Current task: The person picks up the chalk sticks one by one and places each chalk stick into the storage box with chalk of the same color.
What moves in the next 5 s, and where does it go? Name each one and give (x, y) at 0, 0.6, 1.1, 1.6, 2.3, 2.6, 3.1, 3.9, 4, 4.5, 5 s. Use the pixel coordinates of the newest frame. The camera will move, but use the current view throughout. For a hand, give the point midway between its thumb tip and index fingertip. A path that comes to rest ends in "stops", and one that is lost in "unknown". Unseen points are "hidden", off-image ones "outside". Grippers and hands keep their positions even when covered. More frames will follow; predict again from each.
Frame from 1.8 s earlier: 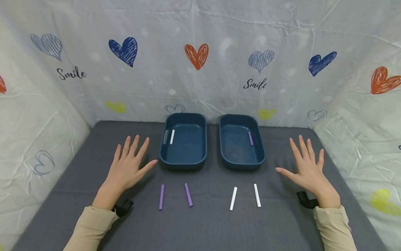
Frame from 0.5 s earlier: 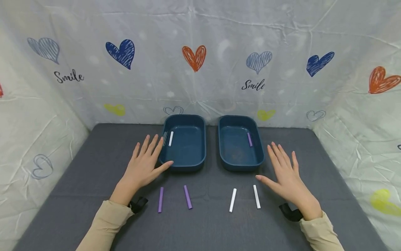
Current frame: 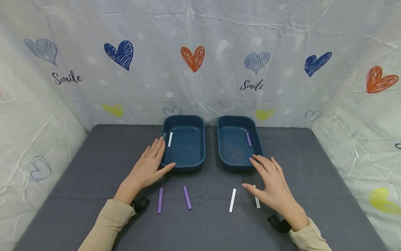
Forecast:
white chalk stick: (232, 200) (232, 200) (232, 200) (232, 200) (229, 191) (227, 186) (220, 174) (205, 147) (204, 146) (194, 137) (184, 134)
right hand: (234, 170) (219, 190) (217, 197) (217, 197) (215, 187) (213, 182) (206, 171) (192, 146) (191, 144) (182, 136) (172, 133)

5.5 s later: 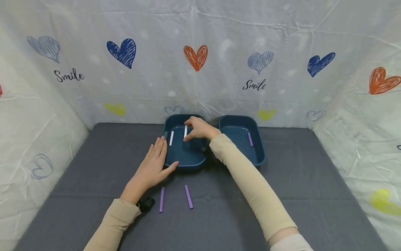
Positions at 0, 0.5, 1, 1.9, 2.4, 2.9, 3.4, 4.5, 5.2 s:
right hand: (174, 131) (173, 134) (172, 136) (171, 136) (170, 137) (170, 137) (170, 129) (198, 135) (230, 151)

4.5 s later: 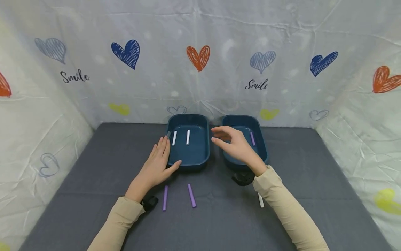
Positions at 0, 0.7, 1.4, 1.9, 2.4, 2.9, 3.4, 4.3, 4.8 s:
white chalk stick: (260, 197) (260, 197) (260, 197) (260, 197) (260, 197) (260, 197) (260, 197) (259, 193) (259, 188)
right hand: (200, 135) (232, 150) (253, 171) (249, 187) (245, 191) (244, 190) (244, 191) (243, 189) (244, 184)

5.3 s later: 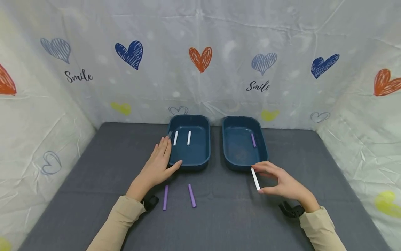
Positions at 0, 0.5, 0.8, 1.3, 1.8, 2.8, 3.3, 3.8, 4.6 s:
white chalk stick: (256, 179) (250, 171) (245, 164) (237, 155) (227, 147) (210, 135) (204, 134) hidden hidden
right hand: (241, 176) (236, 167) (232, 162) (224, 153) (215, 146) (197, 134) (191, 133) (189, 133) (187, 134)

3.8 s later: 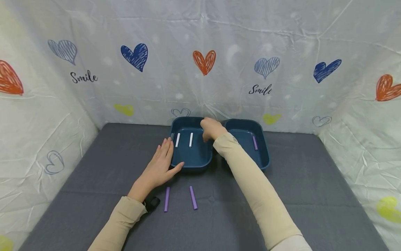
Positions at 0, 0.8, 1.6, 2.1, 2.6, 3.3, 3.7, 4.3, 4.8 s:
right hand: (191, 135) (189, 135) (188, 139) (189, 141) (189, 141) (184, 133) (187, 125) (200, 120) (228, 122)

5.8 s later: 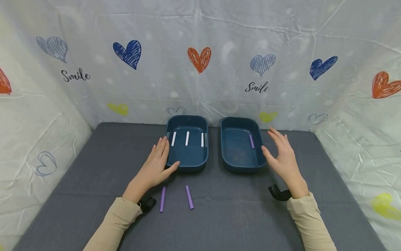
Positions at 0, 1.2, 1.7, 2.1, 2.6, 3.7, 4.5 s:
purple chalk stick: (189, 197) (189, 197) (189, 197) (189, 197) (189, 197) (191, 197) (201, 190)
right hand: (251, 138) (243, 152) stops

